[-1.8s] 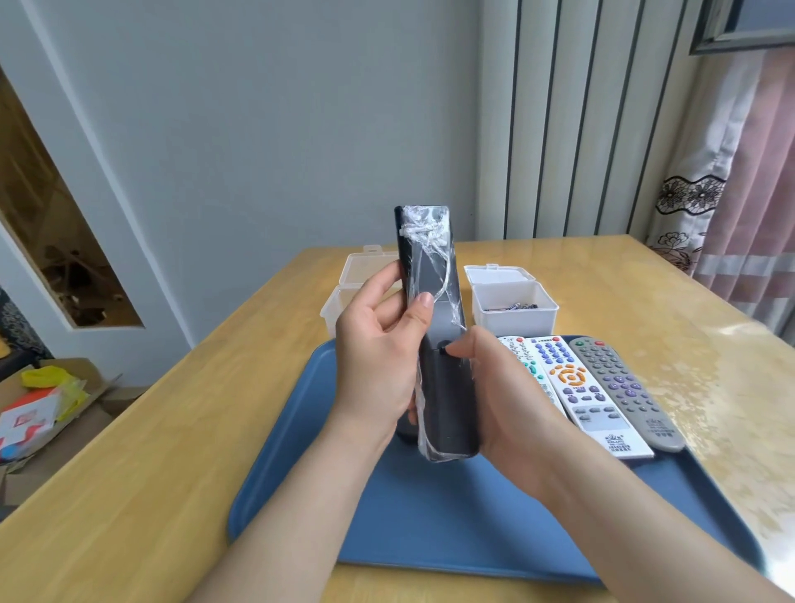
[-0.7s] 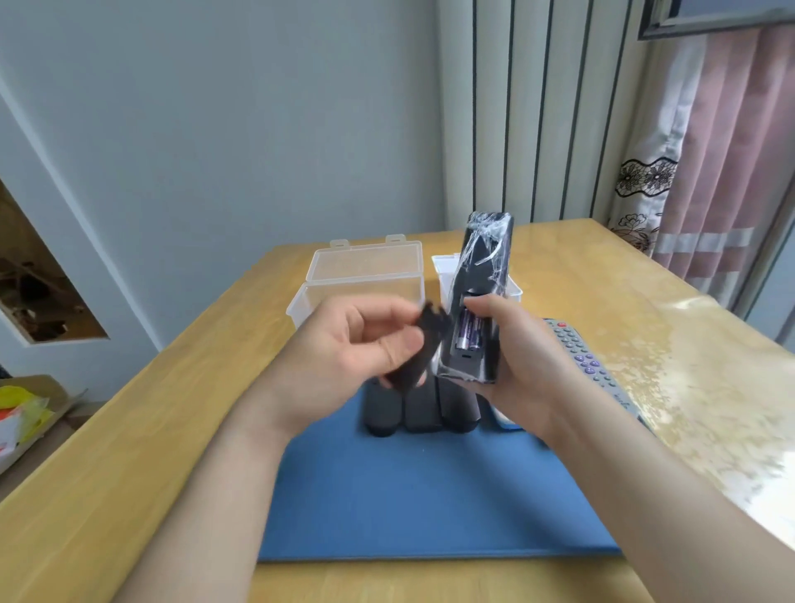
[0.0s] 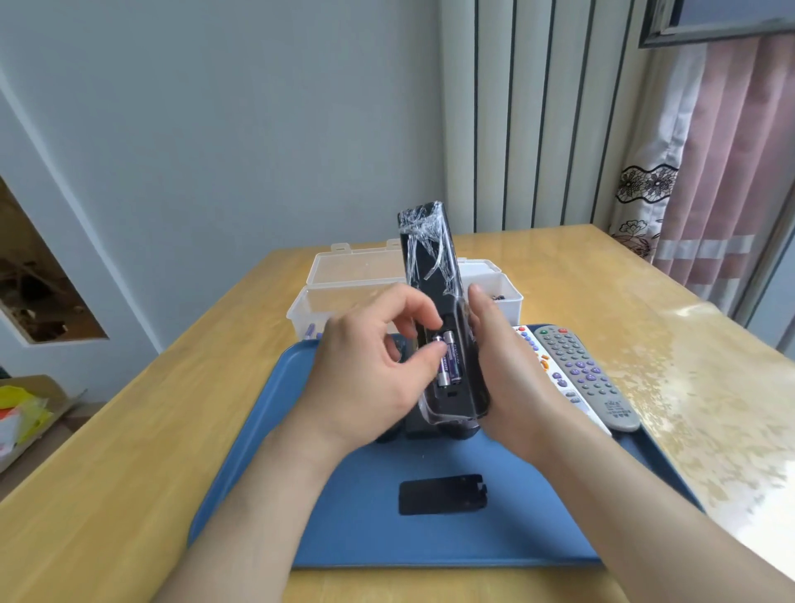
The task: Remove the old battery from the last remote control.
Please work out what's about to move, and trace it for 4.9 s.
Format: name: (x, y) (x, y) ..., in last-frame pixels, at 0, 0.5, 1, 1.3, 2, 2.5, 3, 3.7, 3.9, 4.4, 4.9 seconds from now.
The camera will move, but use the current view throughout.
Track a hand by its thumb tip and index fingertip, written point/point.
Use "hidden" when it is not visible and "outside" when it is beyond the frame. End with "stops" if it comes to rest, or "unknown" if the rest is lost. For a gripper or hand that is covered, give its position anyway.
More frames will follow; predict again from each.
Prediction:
black remote in plastic wrap: (441, 317) (444, 313) (446, 315) (438, 322) (447, 313) (435, 318) (444, 315) (419, 319) (396, 330) (423, 403) (432, 409)
old purple battery: (452, 357) (449, 355) (447, 353) (449, 363) (448, 354) (445, 349) (441, 345) (439, 353) (430, 344) (454, 327) (475, 333)
left hand: (441, 347)/(439, 330) (452, 374)/(456, 331) (446, 365)/(436, 330) (430, 354)/(431, 327) (453, 370)/(449, 332) (448, 345)/(437, 332) (455, 355)/(455, 314) (422, 338)/(436, 281) (435, 342)/(416, 303) (456, 344)/(447, 352) (471, 353)/(457, 363)
right hand: (466, 288)/(415, 315) (470, 281)/(413, 312) (466, 282)/(410, 316) (463, 284)/(406, 311) (472, 280)/(413, 312) (458, 286)/(409, 320) (466, 284)/(416, 324) (442, 370)/(414, 348) (436, 352)/(418, 322) (457, 315)/(430, 315) (485, 314)/(465, 304)

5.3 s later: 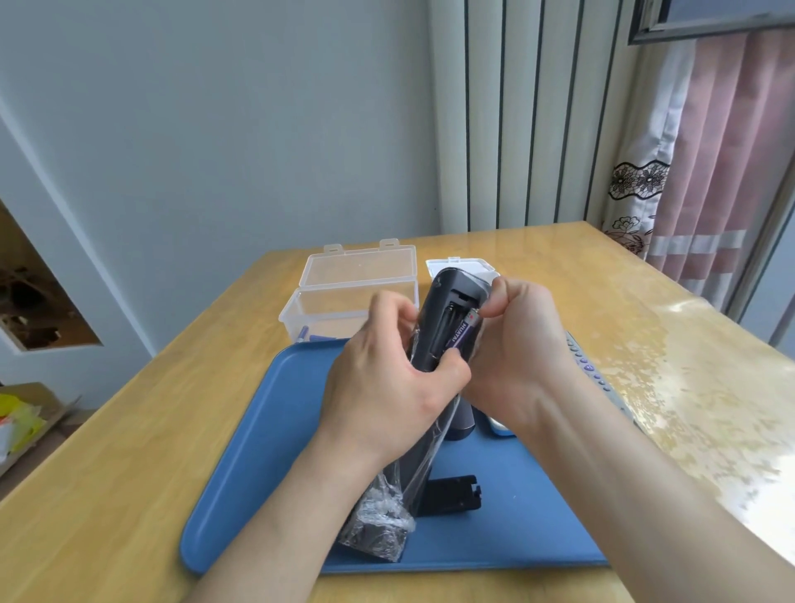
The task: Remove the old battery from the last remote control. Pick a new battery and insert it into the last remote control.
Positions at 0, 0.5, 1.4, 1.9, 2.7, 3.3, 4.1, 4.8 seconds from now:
black remote in plastic wrap: (420, 410) (423, 414) (433, 437) (421, 415) (421, 415) (421, 415) (441, 441) (460, 318)
old purple battery: (461, 333) (370, 305) hidden hidden hidden hidden hidden hidden
new blue and orange battery: hidden hidden hidden hidden hidden (295, 268) (366, 366) (378, 361)
new blue and orange battery: hidden hidden hidden hidden hidden (342, 247) (382, 344) (431, 342)
left hand: (454, 351)/(424, 324) (371, 299)/(389, 287) (401, 314)/(428, 313) (445, 257)/(475, 251) (294, 314)/(313, 329) (285, 270)/(289, 244) (368, 306)/(379, 333) (426, 339)/(428, 336)
right hand: (475, 315)/(466, 303) (460, 310)/(452, 314) (433, 401)/(451, 395) (483, 258)/(464, 256) (320, 331)/(325, 333) (339, 236)/(326, 239) (391, 440)/(440, 406) (460, 301)/(418, 321)

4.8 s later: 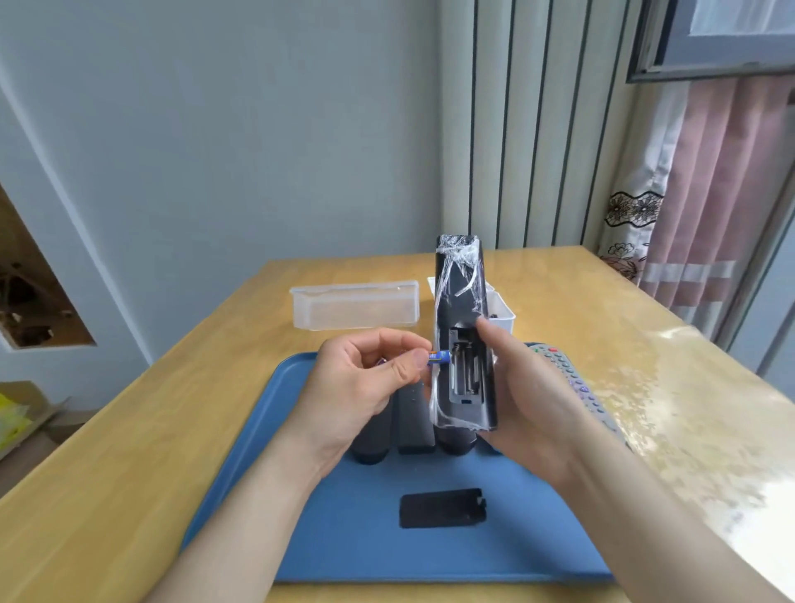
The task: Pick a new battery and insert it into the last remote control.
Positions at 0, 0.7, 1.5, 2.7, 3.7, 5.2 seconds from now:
black remote in plastic wrap: (462, 336) (438, 335) (449, 337) (450, 337) (451, 339) (482, 337)
black battery cover: (442, 507) (442, 507) (442, 507) (442, 507) (442, 507) (466, 508)
new blue and orange battery: (385, 374) (399, 369) hidden (389, 390) (443, 383) (478, 379)
new blue and orange battery: (437, 358) (450, 359) hidden (444, 387) (455, 385) (489, 379)
left hand: (432, 356)/(434, 353) (461, 367)/(463, 338) (454, 372)/(450, 363) (408, 376)/(419, 331) (453, 359)/(459, 341) (489, 526)/(478, 506)
right hand: (465, 320)/(425, 338) (454, 331)/(416, 339) (467, 331)/(426, 334) (431, 364)/(417, 344) (470, 324)/(423, 337) (473, 352)/(460, 345)

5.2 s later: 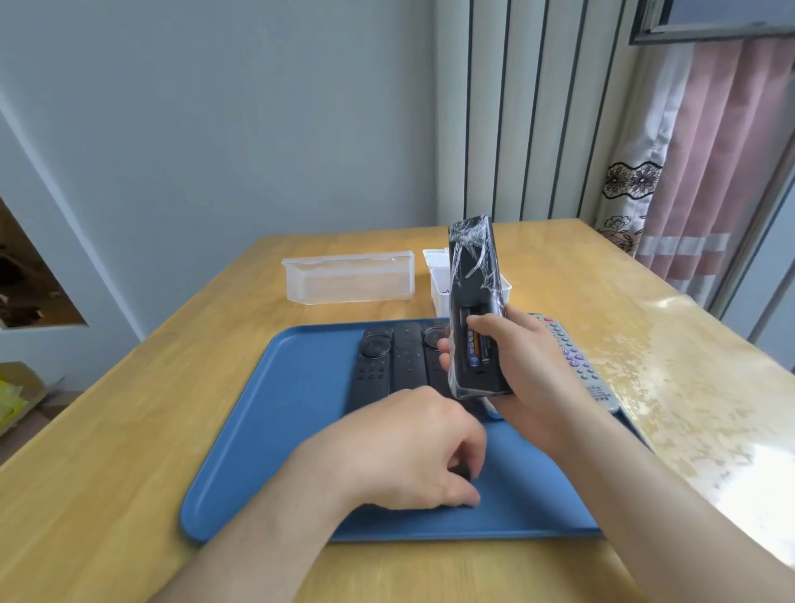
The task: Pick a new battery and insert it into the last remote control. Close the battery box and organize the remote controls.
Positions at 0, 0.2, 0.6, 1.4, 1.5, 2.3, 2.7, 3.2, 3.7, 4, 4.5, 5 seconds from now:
black remote in plastic wrap: (477, 307) (469, 311) (449, 320) (438, 330) (436, 330) (436, 322) (429, 320) (310, 350) (309, 399) (327, 407) (326, 399) (326, 399)
black battery cover: (461, 470) (445, 456) (418, 328) (437, 366) (440, 369) (447, 362) (439, 366) hidden hidden hidden hidden hidden
new blue and orange battery: (473, 347) (465, 341) (452, 366) hidden hidden hidden hidden hidden hidden hidden hidden hidden
new blue and orange battery: (484, 347) (478, 342) (463, 364) hidden hidden hidden hidden hidden hidden hidden hidden hidden
left hand: (483, 487)/(473, 469) (493, 407)/(494, 401) (394, 319)/(416, 296) (437, 316)/(440, 326) (441, 318)/(446, 328) (444, 335)/(447, 307) (430, 331)/(411, 317) (331, 317)/(324, 291) (315, 355)/(317, 324) (322, 361)/(330, 329) (290, 232)/(292, 223) (310, 241)/(304, 227)
right hand: (468, 321)/(455, 313) (476, 294)/(447, 314) (433, 326)/(415, 321) (457, 298)/(415, 331) (455, 299)/(415, 338) (462, 295)/(413, 330) (427, 320)/(411, 328) (388, 368)/(373, 334) (371, 404)/(358, 368) (365, 406)/(357, 387) (386, 251)/(386, 232) (385, 286)/(387, 293)

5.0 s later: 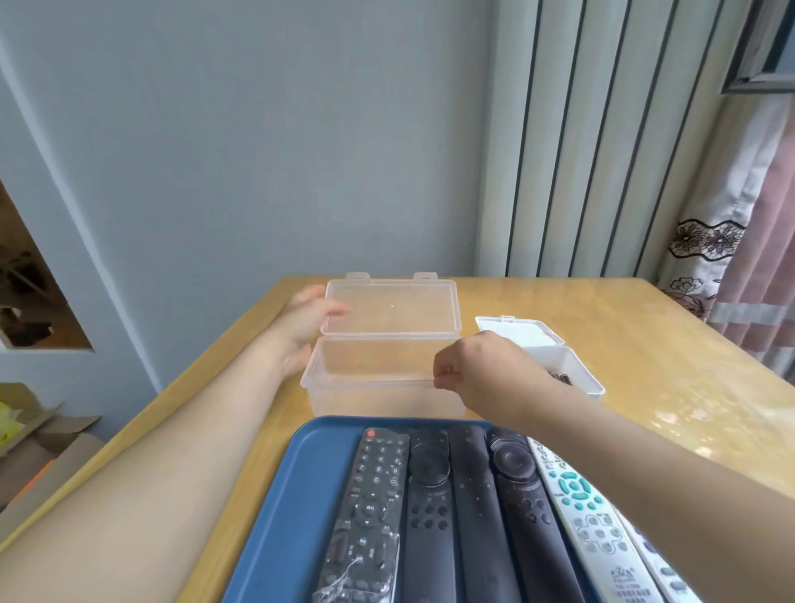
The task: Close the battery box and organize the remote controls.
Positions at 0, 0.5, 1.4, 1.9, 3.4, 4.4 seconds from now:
black remote in plastic wrap: (368, 522) (368, 522) (368, 522) (368, 522) (368, 522) (292, 547)
clear plastic lidded box: (386, 354) (391, 374) stops
small white battery box: (553, 363) (553, 363) (553, 363) (539, 376) (523, 385) (523, 385)
black remote with ring pad: (430, 512) (430, 512) (430, 512) (430, 512) (430, 512) (365, 512)
plain slim black remote: (481, 510) (481, 510) (481, 510) (481, 510) (481, 510) (412, 528)
white remote with green buttons: (594, 522) (594, 522) (594, 522) (594, 522) (594, 522) (521, 530)
white remote with orange buttons: (658, 566) (658, 566) (658, 566) (658, 566) (658, 566) (584, 527)
gray remote with purple buttons: (656, 468) (656, 468) (656, 468) (656, 468) (656, 468) (581, 453)
left hand: (347, 305)/(339, 287) (353, 356)/(363, 350) (485, 320)/(489, 314) (510, 268)/(493, 253) (483, 429)/(495, 381) (432, 583)/(417, 493)
right hand: (438, 373)/(439, 381) (434, 356)/(445, 335) (579, 349)/(576, 340) (576, 359)/(565, 356) (575, 456)/(564, 375) outside/(524, 514)

